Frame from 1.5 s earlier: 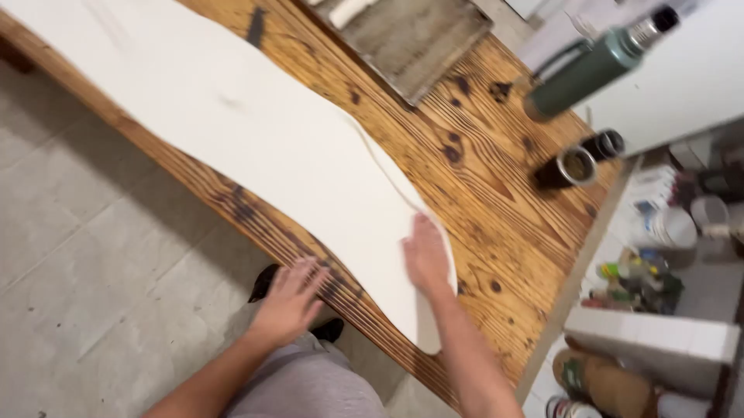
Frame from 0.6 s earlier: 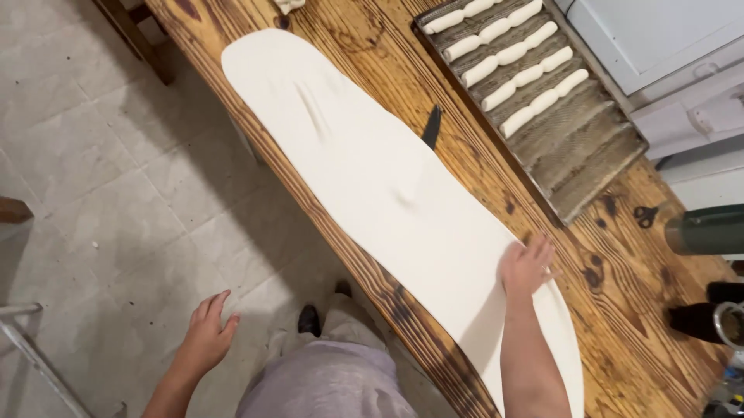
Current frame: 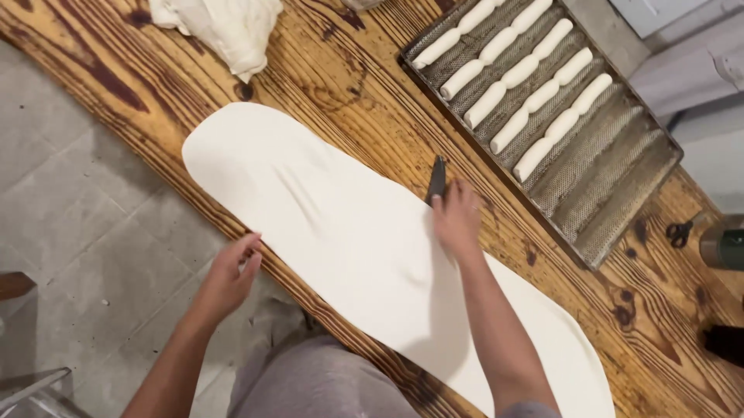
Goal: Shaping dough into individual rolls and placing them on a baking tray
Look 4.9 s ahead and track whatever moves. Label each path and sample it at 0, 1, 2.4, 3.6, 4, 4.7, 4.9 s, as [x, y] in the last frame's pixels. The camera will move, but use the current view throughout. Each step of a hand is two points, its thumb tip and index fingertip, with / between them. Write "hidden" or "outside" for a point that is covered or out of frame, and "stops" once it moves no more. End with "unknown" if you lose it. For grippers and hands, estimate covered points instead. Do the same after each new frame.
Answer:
long flat dough sheet: [389, 255] [378, 260] [406, 280] [407, 284] [411, 279] [417, 284] [418, 284]
black kitchen knife: [436, 188] [421, 164] [351, 97] stops
left hand: [262, 259]/[262, 236] [164, 96]/[152, 86] [198, 144]/[191, 115] [166, 214]/[184, 192] [144, 223]/[170, 206] [187, 204]/[218, 183] [174, 203]/[203, 177]
right hand: [431, 198]/[450, 184] [476, 151]/[482, 167] [264, 228]/[288, 205] [200, 213]/[204, 211] [173, 236]/[181, 210] [224, 225]/[247, 196] [234, 244]/[259, 218]

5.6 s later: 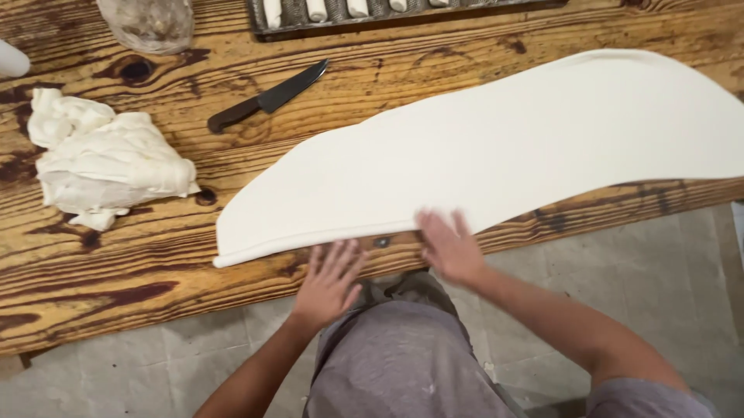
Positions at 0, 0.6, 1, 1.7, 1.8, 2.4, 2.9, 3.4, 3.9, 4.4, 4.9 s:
long flat dough sheet: [477, 154] [519, 139] [503, 134] [507, 123] [521, 120] [544, 119] [556, 115] [557, 116] [557, 114] [564, 111] [566, 113]
left hand: [361, 280]/[367, 248] [467, 235]/[469, 205] [523, 226]/[529, 194] [588, 179]/[587, 142] [621, 196]/[627, 160] [663, 175]/[674, 141] [714, 155]/[722, 119] [703, 144]/[711, 109] [685, 167]/[688, 134] [683, 166]/[684, 133] [677, 166]/[683, 132]
right hand: [419, 239]/[418, 206] [480, 174]/[486, 135] [530, 175]/[528, 146] [614, 133]/[633, 97] [638, 162]/[646, 128] [692, 150]/[712, 117] outside outside outside [730, 143]/[736, 134] [732, 142]/[735, 137]

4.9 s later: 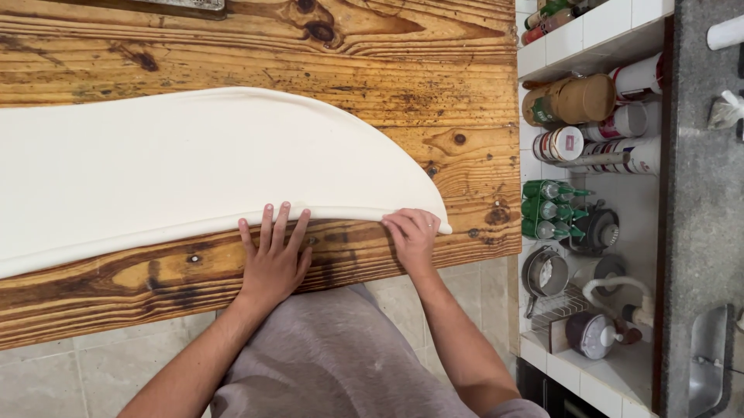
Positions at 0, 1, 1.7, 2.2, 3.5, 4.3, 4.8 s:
long flat dough sheet: [151, 171] [151, 167] [69, 181] [110, 170] outside outside outside
left hand: [309, 248]/[309, 212] [352, 244]/[359, 209] [199, 277]/[170, 244] [29, 263]/outside outside outside outside
right hand: [385, 221]/[385, 218] [408, 214]/[414, 185] [314, 250]/[307, 218] [246, 255]/[241, 215] outside outside outside

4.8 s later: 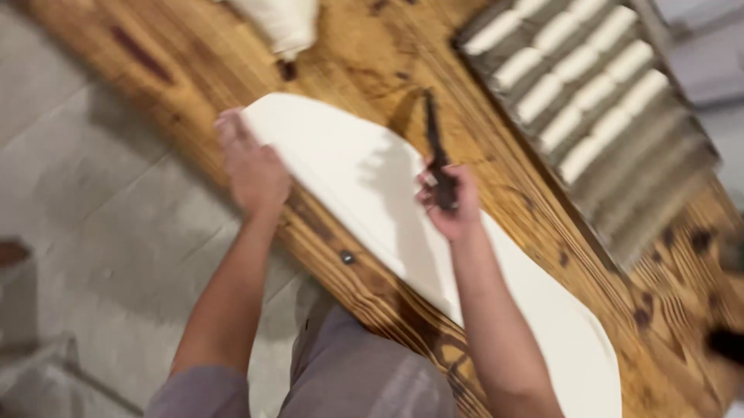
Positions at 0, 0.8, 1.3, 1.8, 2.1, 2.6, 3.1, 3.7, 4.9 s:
black kitchen knife: [437, 151] [246, 126] [341, 196] [457, 300] [539, 368] outside outside outside outside
left hand: [264, 150]/[235, 115] [273, 147]/[234, 114] [270, 144]/[232, 111] [317, 182]/[297, 151] [425, 287]/[420, 256] outside outside outside [452, 404]/[457, 387]
right hand: [441, 169]/[429, 161] [291, 157]/[256, 123] [393, 228]/[346, 192] [513, 329]/[455, 295] [581, 386]/[531, 359] outside outside outside outside

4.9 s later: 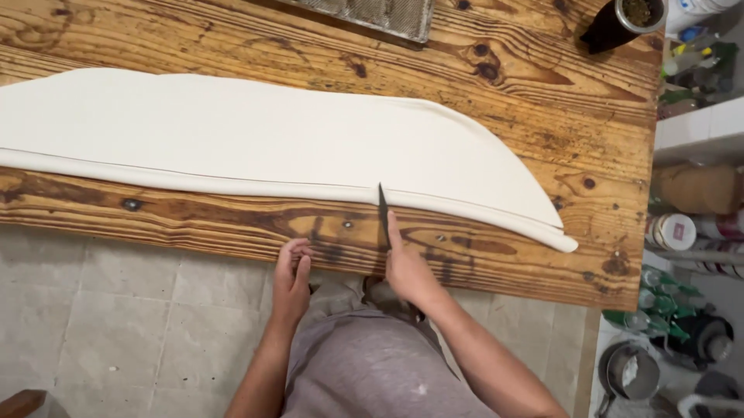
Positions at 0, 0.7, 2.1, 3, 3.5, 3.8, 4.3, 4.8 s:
black kitchen knife: [386, 226] [286, 223] outside outside [11, 4] [18, 8] stops
long rolled dough piece: hidden [218, 183] [218, 183] [218, 183] [218, 183] [218, 183] [218, 183] [244, 177]
left hand: [304, 257]/[307, 241] [174, 238]/[161, 218] [20, 184]/[16, 155] outside outside outside [108, 207]/[106, 174] [172, 191]/[167, 172]
right hand: [390, 260]/[389, 214] [304, 251]/[283, 225] outside outside [26, 51]/outside outside [296, 243]/[307, 213] [320, 194]/[315, 183]

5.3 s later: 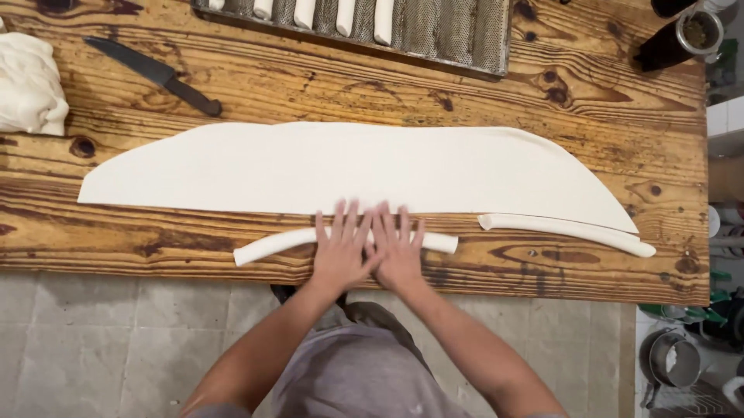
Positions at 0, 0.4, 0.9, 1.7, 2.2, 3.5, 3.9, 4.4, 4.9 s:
long rolled dough piece: [346, 237] [342, 255] [338, 247] [340, 259] [350, 223] [340, 240] [342, 270] [340, 241] [341, 262]
left hand: [382, 253]/[372, 211] [349, 282]/[346, 245] [307, 258]/[300, 224] [262, 275]/[247, 240] [257, 196]/[237, 167] [344, 222]/[341, 191] [344, 245]/[342, 220] [342, 209]/[339, 182] [345, 256]/[345, 229]
right hand: [364, 243]/[372, 211] [381, 278]/[382, 246] [407, 262]/[408, 233] [441, 276]/[447, 243] [438, 205]/[450, 176] [366, 227]/[372, 190] [381, 245]/[374, 214] [362, 215]/[370, 177] [369, 259]/[372, 221]

